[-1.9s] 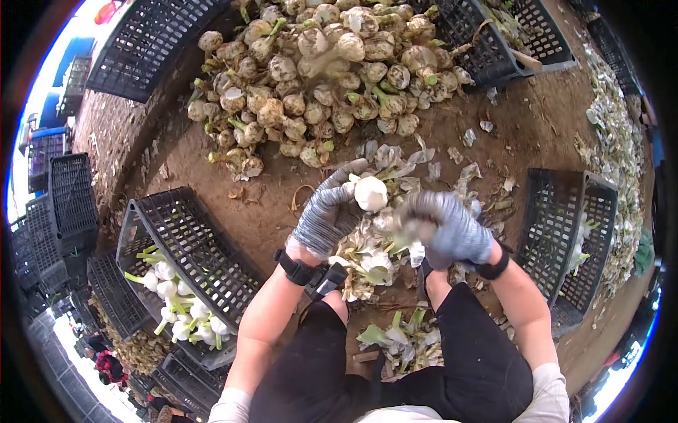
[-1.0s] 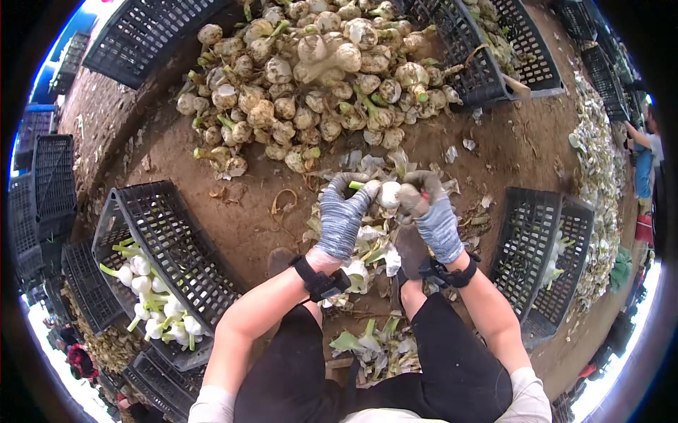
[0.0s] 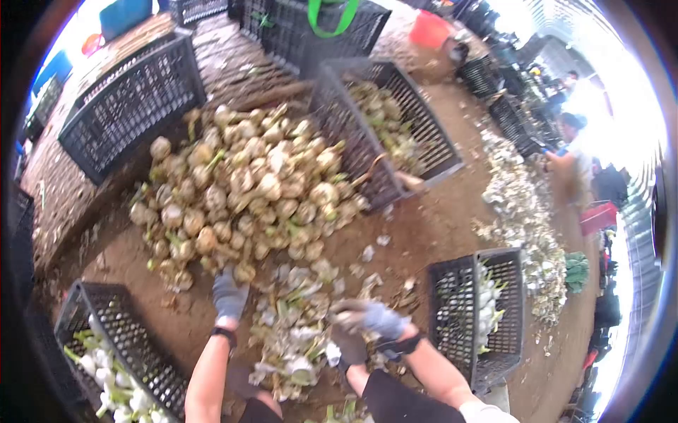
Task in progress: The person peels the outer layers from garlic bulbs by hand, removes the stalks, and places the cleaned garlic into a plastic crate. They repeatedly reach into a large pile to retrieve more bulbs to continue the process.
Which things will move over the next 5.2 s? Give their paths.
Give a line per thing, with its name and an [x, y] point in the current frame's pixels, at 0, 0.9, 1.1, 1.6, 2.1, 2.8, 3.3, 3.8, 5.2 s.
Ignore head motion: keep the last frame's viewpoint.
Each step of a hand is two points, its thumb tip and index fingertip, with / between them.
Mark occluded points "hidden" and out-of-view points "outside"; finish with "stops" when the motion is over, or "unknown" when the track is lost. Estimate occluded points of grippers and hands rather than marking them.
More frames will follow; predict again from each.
garlic bulb with green stalk: [244, 272] [306, 304] [311, 305] [307, 311] [309, 315] [307, 312] [306, 306] [296, 317] [293, 310]
left hand: [248, 282]/[232, 265] [277, 311]/[271, 301] [309, 327]/[298, 312] [321, 328]/[301, 293] [295, 318]/[309, 303] [284, 297]/[310, 307] [317, 318]/[303, 291] [277, 296]/[295, 300] [271, 305]/[287, 291]
right hand: [343, 322]/[334, 313] [309, 316]/[304, 292] [315, 306]/[314, 292] [317, 302]/[316, 295] [329, 308]/[324, 298] [320, 306]/[316, 300] [327, 311]/[320, 296] [317, 318]/[311, 304] [331, 335]/[323, 328]

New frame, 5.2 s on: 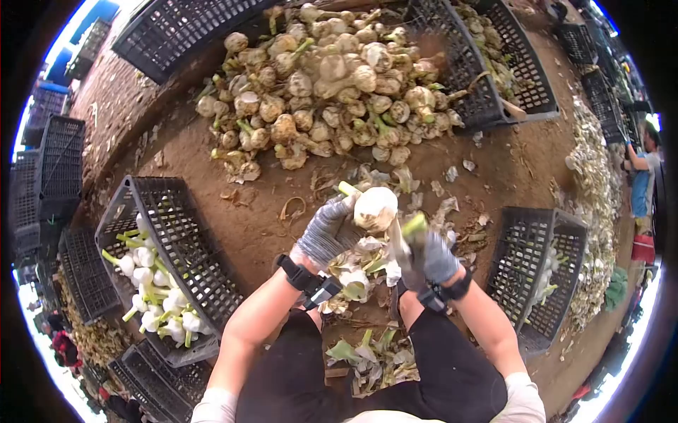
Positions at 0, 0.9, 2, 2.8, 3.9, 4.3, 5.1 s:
large brownish garlic bulb: [283, 128] [283, 128] [293, 132] [381, 205] [377, 208] [378, 228] [383, 216]
left hand: [352, 198]/[371, 187] [352, 201]/[353, 198] [296, 142]/[294, 113] [368, 194]/[372, 179] [377, 195]/[379, 183] [376, 219]/[384, 205] [387, 212]/[387, 185]
right hand: [408, 248]/[401, 238] [408, 204]/[416, 181] [378, 210]/[377, 220] [403, 207]/[398, 193] [406, 209]/[397, 198] [427, 189]/[416, 191] [401, 214]/[398, 203]

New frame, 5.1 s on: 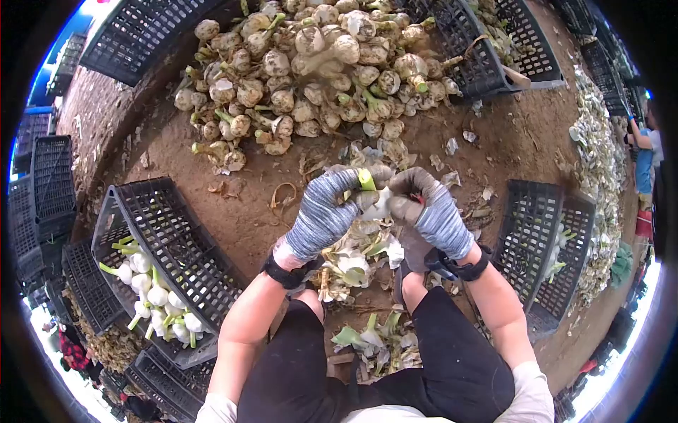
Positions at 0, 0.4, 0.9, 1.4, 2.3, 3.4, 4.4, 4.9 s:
large brownish garlic bulb: [375, 203] [357, 178] [359, 181] [367, 191] [115, 272] hidden hidden hidden
garlic bulb with green stalk: [239, 125] [239, 125] [239, 125] [239, 125] [239, 125] [366, 177] [372, 182] [377, 175]
left hand: [378, 199]/[377, 167] [335, 168]/[350, 151] [338, 175]/[356, 165] [346, 172]/[356, 153] [124, 253]/[96, 240] [374, 210]/[356, 164] [376, 201]/[364, 167] [363, 172]/[378, 166]
right hand: [395, 200]/[391, 186] [395, 260]/[379, 247] [431, 171]/[422, 162] [406, 181]/[393, 175] [389, 216]/[388, 205] [386, 166]/[379, 161] [392, 178]/[385, 169] [396, 183]/[392, 172]

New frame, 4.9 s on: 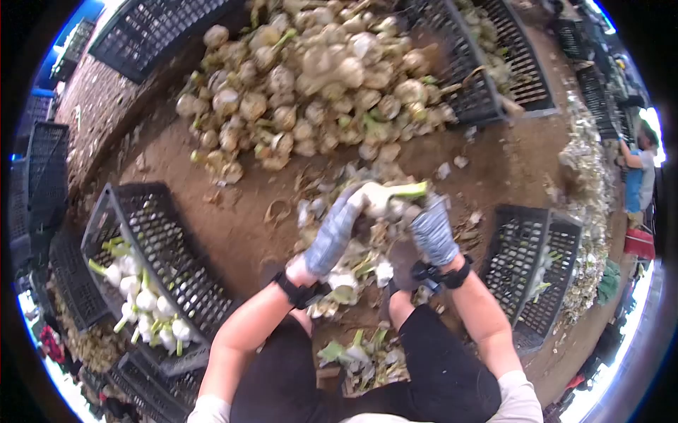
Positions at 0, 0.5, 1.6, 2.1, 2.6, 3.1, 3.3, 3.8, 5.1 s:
garlic bulb with green stalk: [375, 199] [368, 215] [363, 218] [358, 217] [368, 218] [376, 227] [375, 230] [370, 203] [376, 209]
left hand: [362, 195]/[376, 190] [385, 229]/[366, 205] [370, 223]/[363, 202] [368, 221]/[367, 210] [361, 216]/[366, 199] [366, 226]/[372, 208] [362, 225]/[363, 207] [346, 203]/[350, 198] [356, 200]/[355, 195]
right hand: [392, 206]/[388, 195] [385, 217]/[379, 208] [381, 215]/[383, 203] [396, 206]/[397, 199] [389, 238]/[393, 209] [391, 229]/[390, 212] [398, 216]/[397, 207] [390, 210]/[389, 198] [396, 211]/[393, 200]

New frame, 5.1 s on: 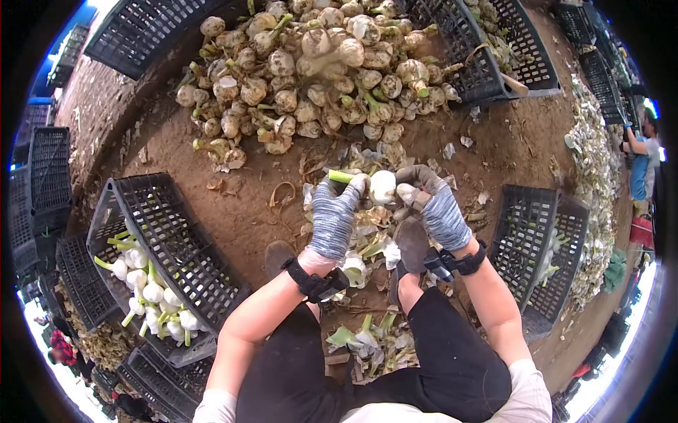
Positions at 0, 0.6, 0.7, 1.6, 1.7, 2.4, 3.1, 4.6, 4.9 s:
garlic bulb with green stalk: [381, 186] [382, 180] [382, 180] [584, 237] hidden hidden hidden hidden hidden
large garlic bulb with thick stalk: [278, 144] [278, 144] [278, 144] [264, 140] [267, 136] [368, 217] [377, 224] [367, 205] [364, 195]
left hand: [361, 178]/[360, 174] [360, 175]/[357, 168] [361, 175]/[356, 166] [279, 146]/[257, 136] [280, 146]/[267, 142] [388, 222]/[388, 208] [361, 188]/[369, 201] [344, 185]/[375, 193] [358, 186]/[365, 183]
right hand: [403, 188]/[399, 177] [401, 184]/[396, 174] [396, 187]/[395, 174] [438, 201]/[463, 187] [468, 193]/[468, 182] [387, 200]/[379, 220] [373, 218]/[385, 199] [395, 212]/[388, 197] [385, 203]/[381, 187]

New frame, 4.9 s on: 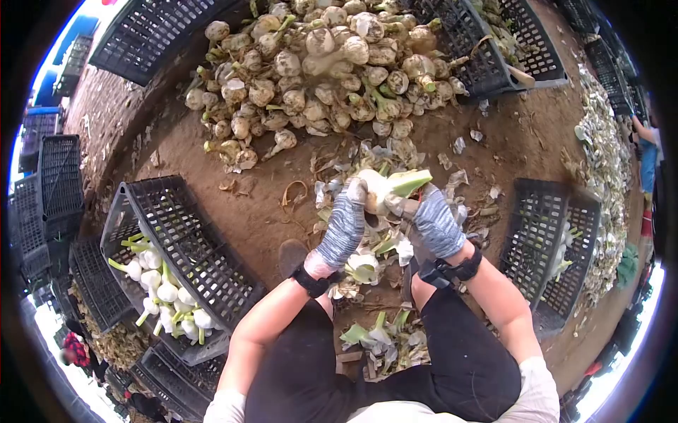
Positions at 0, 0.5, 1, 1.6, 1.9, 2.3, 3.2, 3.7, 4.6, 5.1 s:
large garlic bulb with thick stalk: [373, 191] [365, 202] [377, 202] [369, 186] [364, 180] [367, 187] hidden hidden hidden hidden
garlic bulb with dry stalk: [285, 139] [285, 139] [285, 139] [285, 139] [285, 139] [285, 139] [286, 139] [399, 191] [392, 201] [381, 207]
left hand: [367, 182]/[374, 180] [350, 165]/[368, 191] [366, 193]/[367, 182] [346, 187]/[359, 175] [343, 190]/[354, 181] [347, 188]/[352, 181] [291, 152]/[271, 131] [401, 214]/[383, 181] [403, 226]/[386, 182] [361, 183]/[385, 202]
right hand: [395, 199]/[390, 183] [394, 219]/[390, 206] [404, 220]/[397, 191] [444, 222]/[422, 220] [402, 226]/[407, 213] [427, 172]/[416, 162] [406, 214]/[402, 200] [411, 173]/[394, 181] [412, 195]/[402, 179] [411, 216]/[405, 196]

